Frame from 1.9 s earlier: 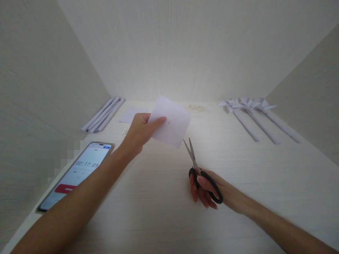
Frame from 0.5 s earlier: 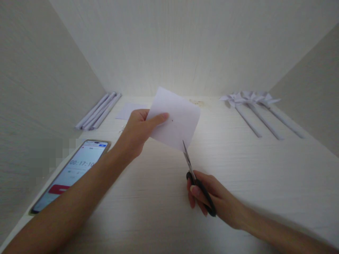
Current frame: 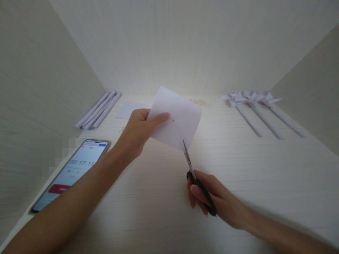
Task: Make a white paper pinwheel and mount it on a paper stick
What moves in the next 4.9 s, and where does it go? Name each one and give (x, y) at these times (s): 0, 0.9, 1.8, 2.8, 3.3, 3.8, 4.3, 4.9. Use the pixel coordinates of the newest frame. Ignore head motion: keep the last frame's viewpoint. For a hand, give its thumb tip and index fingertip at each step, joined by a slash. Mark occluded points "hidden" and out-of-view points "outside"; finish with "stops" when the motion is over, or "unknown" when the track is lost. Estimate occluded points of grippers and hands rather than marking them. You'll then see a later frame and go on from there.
right hand: (188, 184)/(191, 196) (187, 185)/(191, 196) (188, 186)/(192, 198) (187, 186)/(195, 200) stops

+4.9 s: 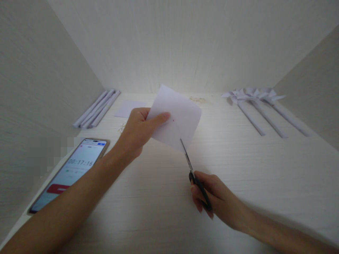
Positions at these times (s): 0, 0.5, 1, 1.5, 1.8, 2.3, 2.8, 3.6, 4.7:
white paper square: (174, 119) (174, 120) (179, 125) (182, 128) (182, 128) (181, 128) (181, 128) (181, 128) (171, 110)
black-handled scissors: (193, 174) (193, 174) (193, 173) (194, 171) (195, 172) (195, 172) (195, 172) (194, 172) (198, 168)
left hand: (171, 115)/(168, 119) (171, 115)/(168, 120) (176, 119)/(174, 127) (178, 124)/(177, 132) (177, 124)/(176, 132) (177, 124)/(176, 133) (177, 125)/(176, 132) (177, 125)/(176, 131) (172, 119)/(168, 117)
right hand: (189, 185)/(196, 201) (187, 185)/(196, 200) (188, 184)/(195, 199) (190, 183)/(195, 198) (190, 183)/(195, 197) (188, 183)/(195, 198) (188, 183)/(195, 199) (188, 184)/(194, 197) (197, 176)/(194, 188)

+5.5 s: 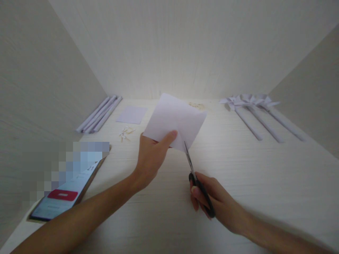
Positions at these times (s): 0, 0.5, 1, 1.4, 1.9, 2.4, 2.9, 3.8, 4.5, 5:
white paper square: (175, 123) (175, 123) (176, 123) (176, 123) (176, 123) (176, 123) (176, 123) (183, 129) stops
left hand: (176, 132)/(173, 135) (176, 132)/(173, 134) (177, 132)/(174, 132) (176, 132)/(174, 133) (176, 132)/(174, 132) (177, 132)/(174, 133) (176, 132)/(175, 134) (181, 137)/(178, 149) stops

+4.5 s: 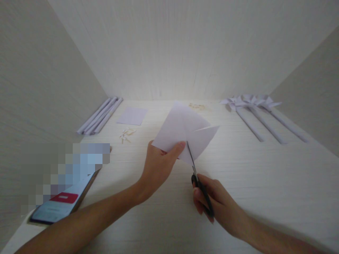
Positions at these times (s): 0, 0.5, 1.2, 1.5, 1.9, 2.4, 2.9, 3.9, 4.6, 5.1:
white paper square: (185, 133) (185, 133) (185, 134) (185, 133) (190, 133) (192, 135) (173, 116) (176, 119) stops
black-handled scissors: (195, 175) (196, 175) (196, 175) (197, 175) (199, 174) (203, 173) (200, 174) (198, 176) stops
left hand: (184, 141)/(180, 152) (184, 141)/(181, 151) (185, 143)/(183, 148) (184, 141)/(181, 145) (178, 130)/(176, 135) (190, 152)/(190, 141) (180, 133)/(178, 127) (184, 136)/(182, 133) (184, 137)/(182, 131) (185, 138)/(181, 132)
right hand: (190, 187)/(196, 200) (190, 185)/(196, 200) (190, 185)/(197, 198) (191, 185)/(198, 199) (193, 184)/(199, 197) (198, 182)/(199, 192) (196, 181)/(199, 193) (193, 187)/(197, 199) stops

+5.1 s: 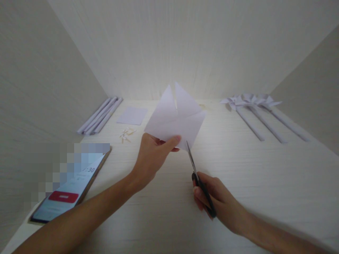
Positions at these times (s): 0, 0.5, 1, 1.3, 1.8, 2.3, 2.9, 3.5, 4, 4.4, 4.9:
white paper square: (177, 119) (177, 119) (177, 119) (177, 119) (177, 119) (178, 120) (182, 126) stops
left hand: (184, 137)/(181, 131) (184, 137)/(181, 131) (183, 136)/(181, 132) (184, 136)/(181, 131) (183, 137)/(181, 131) (184, 137)/(182, 133) (186, 141)/(184, 144) (187, 143)/(185, 143) stops

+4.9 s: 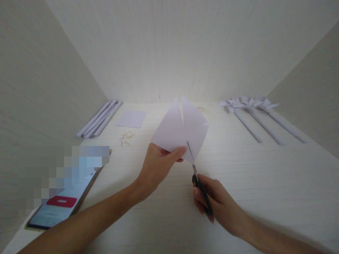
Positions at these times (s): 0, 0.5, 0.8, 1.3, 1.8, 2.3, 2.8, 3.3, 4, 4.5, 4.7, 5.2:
white paper square: (183, 131) (184, 132) (185, 134) (185, 134) (185, 133) (186, 133) (187, 133) (193, 133) (172, 119) (175, 122) (174, 123) (176, 125)
black-handled scissors: (196, 176) (197, 176) (196, 176) (196, 175) (196, 174) (196, 174) (197, 175) (203, 171) (200, 173) (198, 176) stops
left hand: (187, 148)/(186, 144) (188, 149)/(187, 147) (189, 151)/(187, 152) (189, 150)/(186, 152) (190, 151)/(187, 151) (190, 151)/(188, 150) (177, 136)/(176, 136) (187, 146)/(185, 150) (181, 136)/(178, 126) (184, 140)/(183, 133) stops
right hand: (190, 186)/(196, 199) (190, 186)/(196, 198) (190, 185)/(195, 197) (190, 185)/(196, 198) (190, 186)/(196, 198) (191, 185)/(195, 197) (191, 185)/(197, 198) (198, 178)/(199, 190) (196, 181)/(198, 193) (194, 186)/(197, 198) stops

